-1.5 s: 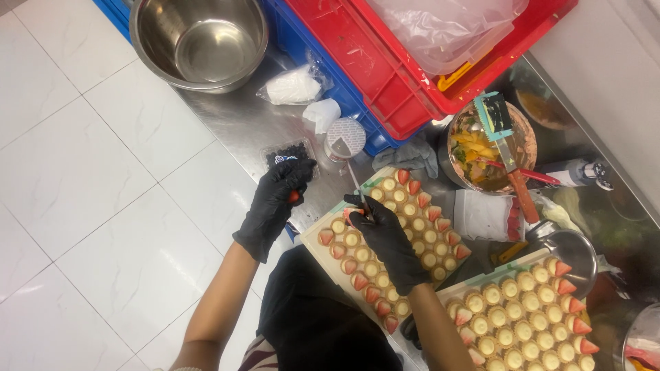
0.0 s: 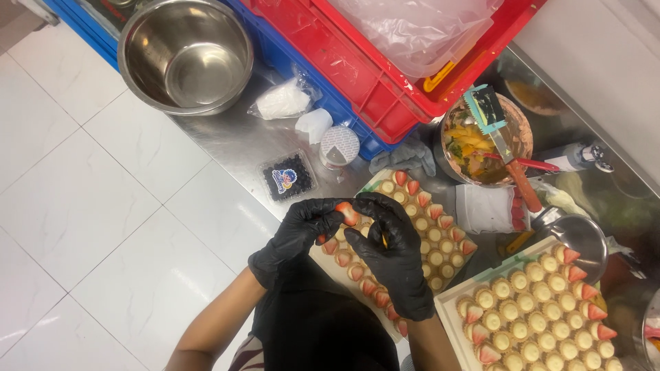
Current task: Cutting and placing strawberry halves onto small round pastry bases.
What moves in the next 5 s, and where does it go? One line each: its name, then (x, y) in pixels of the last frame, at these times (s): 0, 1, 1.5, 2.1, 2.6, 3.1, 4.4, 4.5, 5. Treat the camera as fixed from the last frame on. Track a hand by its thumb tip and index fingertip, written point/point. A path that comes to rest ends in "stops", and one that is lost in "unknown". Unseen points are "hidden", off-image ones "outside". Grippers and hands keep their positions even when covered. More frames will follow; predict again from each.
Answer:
small knife with orange handle: (379, 233) (369, 198) (366, 189) (392, 187) (489, 141) (419, 258) hidden hidden outside
strawberry half: (348, 213) (316, 187) (282, 197) (275, 197) (306, 207) (369, 238) (592, 364) (591, 363) outside
strawberry half: (321, 239) (299, 219) (268, 230) (262, 229) (287, 239) (338, 268) (437, 323) (449, 332) outside
left hand: (339, 220)/(347, 208) (308, 192)/(314, 193) (273, 202)/(280, 195) (269, 201)/(276, 195) (299, 212)/(306, 207) (360, 245)/(367, 245) (441, 334)/(446, 295) (453, 343)/(457, 303) outside
right hand: (350, 233)/(359, 204) (376, 200)/(379, 185) (335, 182)/(334, 177) (405, 181)/(398, 171) (472, 156)/(481, 155) (402, 250)/(408, 218) (599, 368)/(603, 363) (600, 367)/(606, 362) outside

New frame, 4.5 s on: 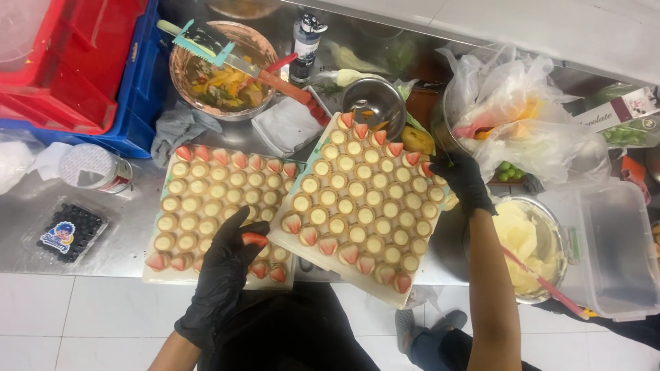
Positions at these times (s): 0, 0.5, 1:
small knife with orange handle: hidden (362, 255) (474, 162)
strawberry half: (254, 239) (360, 261) (448, 179)
left hand: (259, 245)/(249, 210) (366, 270)/(359, 225) (342, 262)/(331, 209)
right hand: (433, 167)/(437, 159) (367, 272)/(368, 249) (456, 178)/(456, 174)

